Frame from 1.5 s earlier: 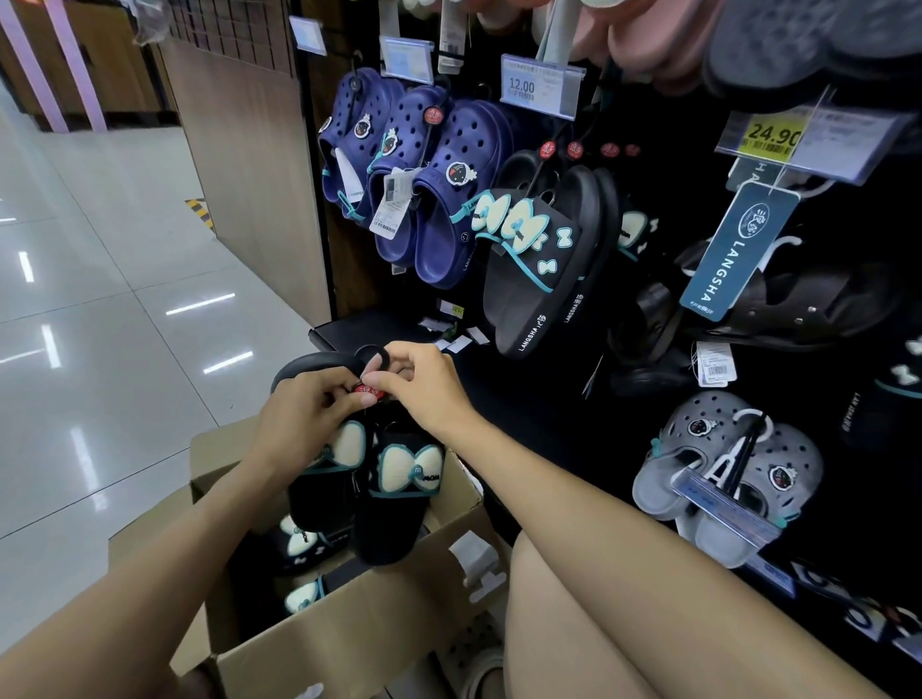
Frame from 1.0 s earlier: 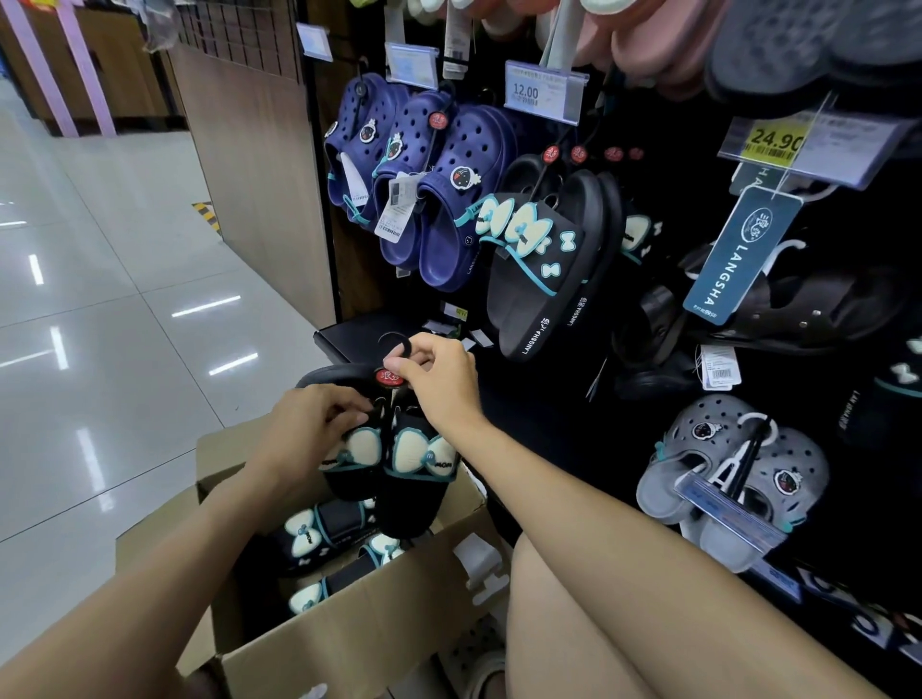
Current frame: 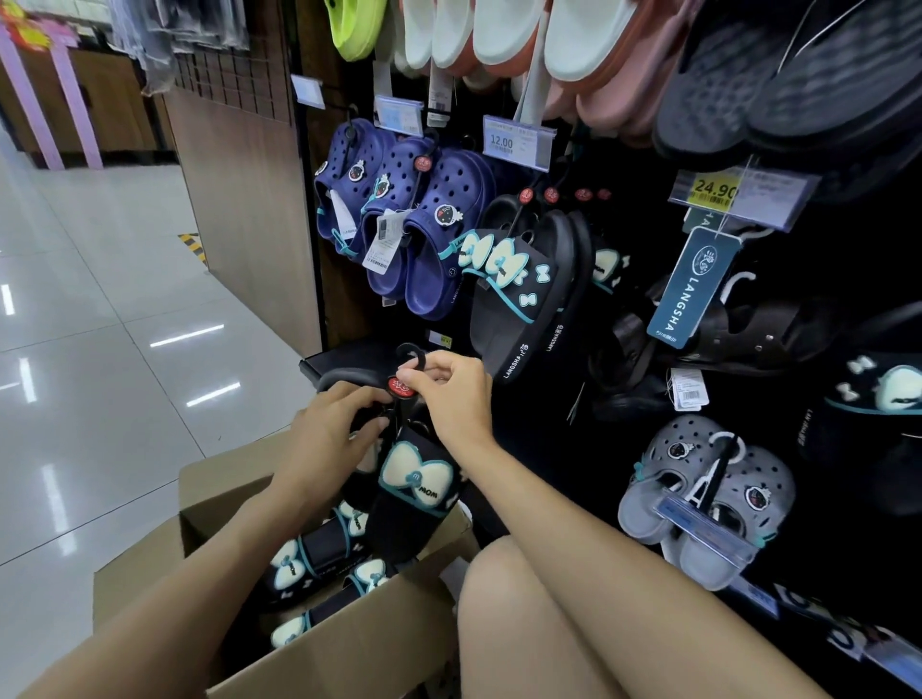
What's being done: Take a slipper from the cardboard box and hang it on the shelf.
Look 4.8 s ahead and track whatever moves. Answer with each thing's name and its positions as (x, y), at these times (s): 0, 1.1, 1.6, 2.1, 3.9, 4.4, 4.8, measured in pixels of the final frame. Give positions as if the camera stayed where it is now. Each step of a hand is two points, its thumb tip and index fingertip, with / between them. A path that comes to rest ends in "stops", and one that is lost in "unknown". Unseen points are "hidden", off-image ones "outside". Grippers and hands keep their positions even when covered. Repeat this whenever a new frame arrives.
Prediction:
pair of black bow slippers: (392, 468) (724, 471) (889, 473) (906, 481) (919, 436) (903, 426) (914, 426)
left hand: (384, 419)/(392, 399) (663, 371)/(674, 346) (837, 401)/(851, 360) (883, 424)/(888, 373) unknown
right hand: (402, 374)/(403, 372) (785, 311)/(783, 310) outside outside outside outside outside

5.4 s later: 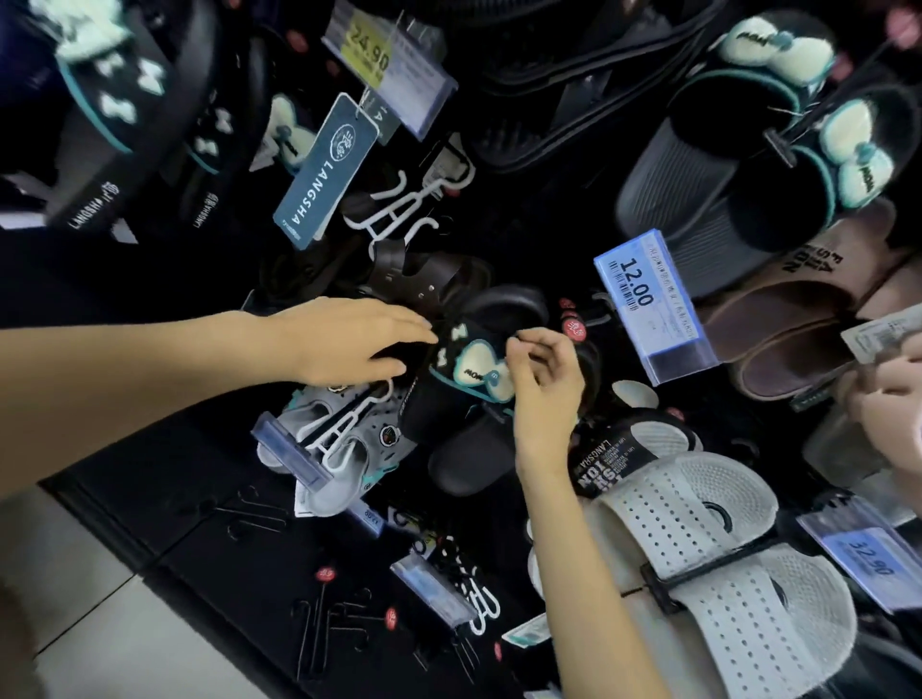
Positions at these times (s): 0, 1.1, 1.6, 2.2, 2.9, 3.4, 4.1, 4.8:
left hand: (413, 361)/(448, 329) outside outside outside outside outside outside outside
right hand: (512, 344)/(520, 341) outside outside outside outside outside outside outside

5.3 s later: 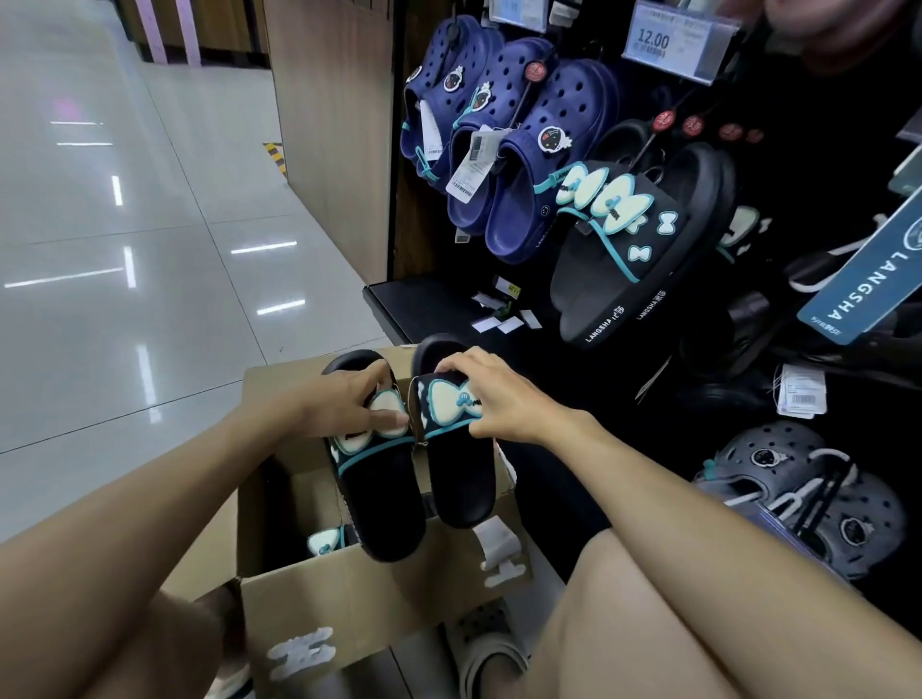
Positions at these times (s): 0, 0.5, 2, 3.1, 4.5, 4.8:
pair of black bow slippers: (415, 447) (407, 423) (559, 459) (629, 561) (618, 527) (536, 460)
black slipper hanger with red label: hidden hidden outside outside (772, 685) (695, 582)
left hand: (408, 420)/(385, 392) (405, 398)/(420, 352) (579, 430)/(555, 426) (658, 540)/(627, 519) (633, 498)/(618, 482) (548, 431)/(537, 419)
right hand: (477, 426)/(443, 373) (461, 414)/(427, 359) (646, 547)/(633, 544) outside outside (659, 621)/(662, 603)

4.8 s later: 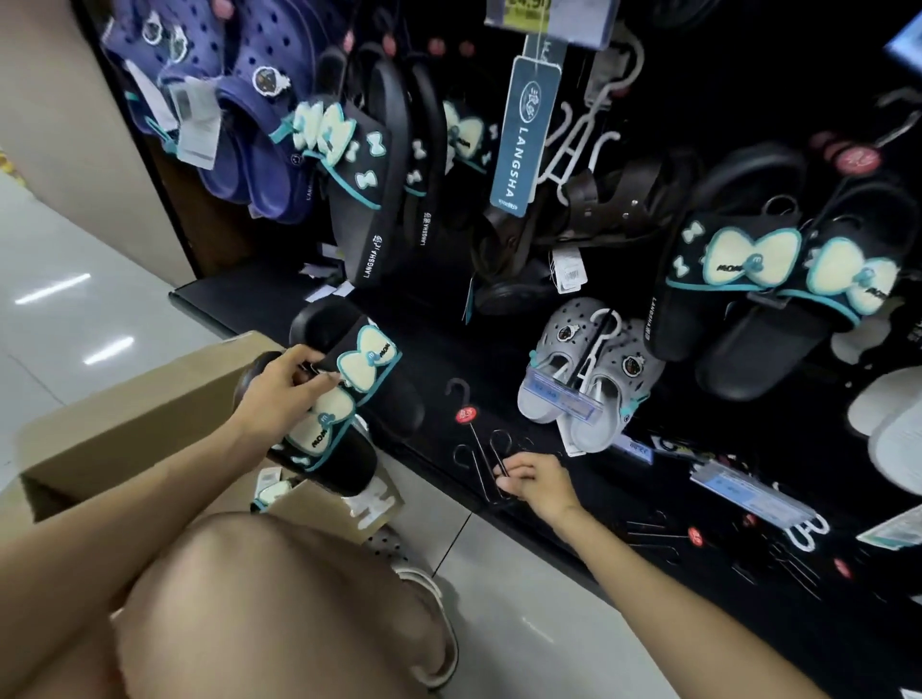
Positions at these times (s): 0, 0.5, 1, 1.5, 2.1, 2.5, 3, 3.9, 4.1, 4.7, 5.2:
pair of black bow slippers: (339, 401) (197, 385) (99, 378) (143, 382) (137, 391) (150, 445) (166, 448) (200, 417) (200, 414) (202, 410) (197, 404)
black slipper hanger with red label: (480, 447) (271, 348) (73, 317) (91, 338) (61, 367) (70, 417) (69, 427) (122, 403) (113, 394) (126, 391) (111, 383)
left hand: (341, 371)/(330, 363) (182, 328)/(171, 328) (30, 331)/(35, 317) (83, 329)/(89, 311) (111, 306)/(105, 339) (166, 350)/(131, 387) (187, 367)/(145, 397) (188, 346)/(150, 377) (200, 363)/(162, 388) (203, 359)/(179, 378) (198, 350)/(156, 376)
right hand: (499, 492)/(495, 476) (347, 392)/(340, 378) (217, 359)/(207, 346) (226, 368)/(220, 349) (201, 358)/(204, 355) (214, 359)/(213, 343) (211, 386)/(207, 371) (226, 355)/(242, 355) (225, 351)/(248, 344) (237, 355)/(245, 347) (238, 351)/(240, 348)

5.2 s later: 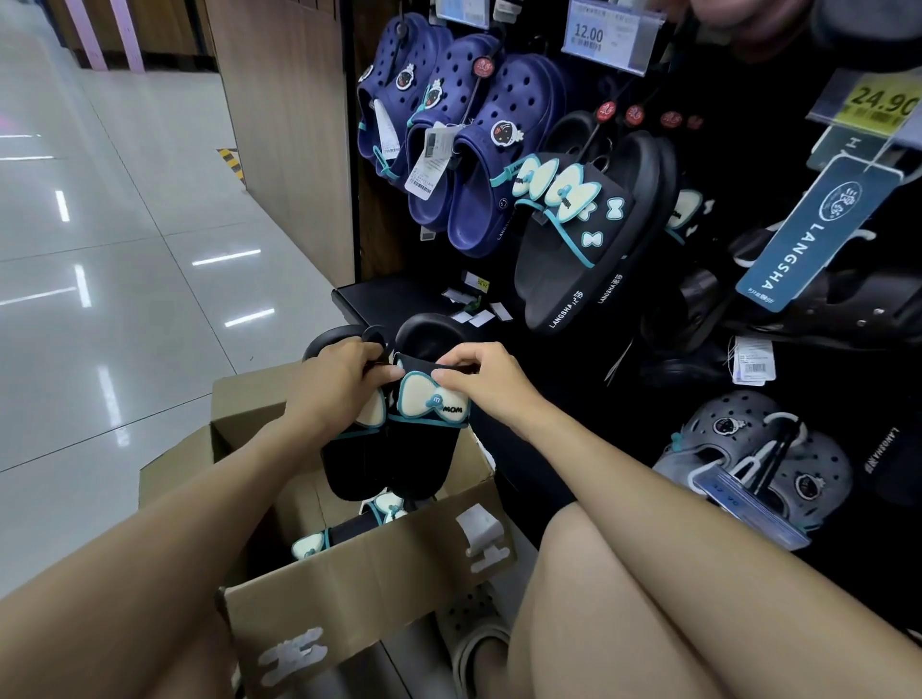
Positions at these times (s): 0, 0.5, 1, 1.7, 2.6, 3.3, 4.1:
pair of black bow slippers: (389, 414) (386, 426) (382, 437) (391, 442) (413, 427) (446, 412) (668, 408)
black slipper hanger with red label: (386, 396) (380, 393) (373, 393) (396, 405) (420, 389) (451, 375) (693, 345)
left hand: (401, 364)/(368, 381) (389, 354)/(355, 374) (381, 352)/(342, 373) (412, 371)/(404, 375) (411, 397)/(416, 369) (428, 379)/(436, 349) (615, 305)/(622, 306)
right hand: (432, 374)/(434, 370) (422, 392)/(423, 389) (413, 408)/(418, 404) (400, 346)/(403, 350) (440, 315)/(441, 326) (475, 302)/(474, 313) (777, 226)/(767, 246)

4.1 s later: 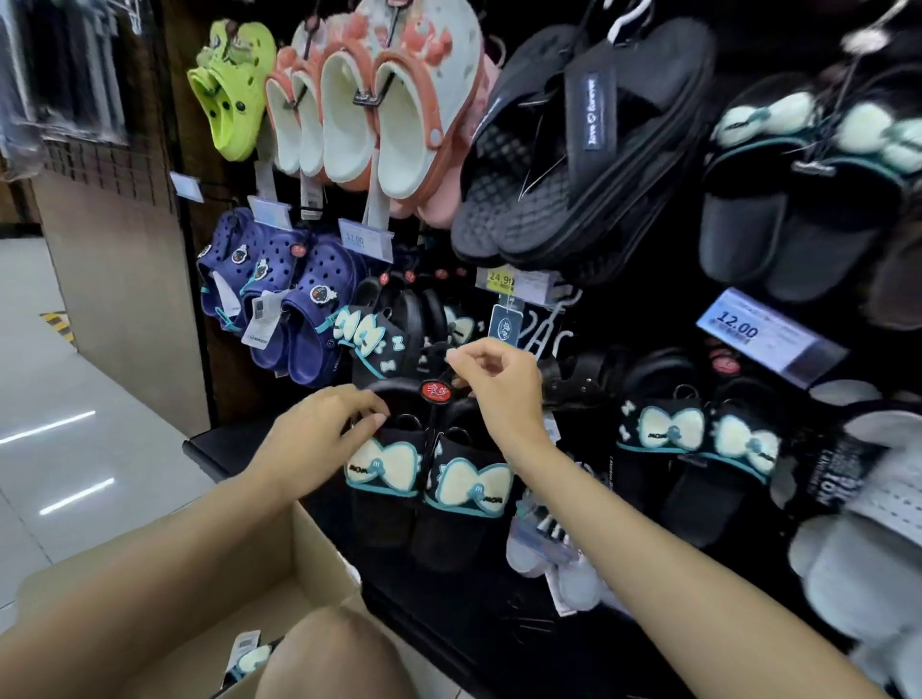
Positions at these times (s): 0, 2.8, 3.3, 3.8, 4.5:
pair of black bow slippers: (425, 478) hidden hidden (656, 466) (663, 460)
black slipper hanger with red label: (431, 432) hidden hidden (672, 410) (672, 410)

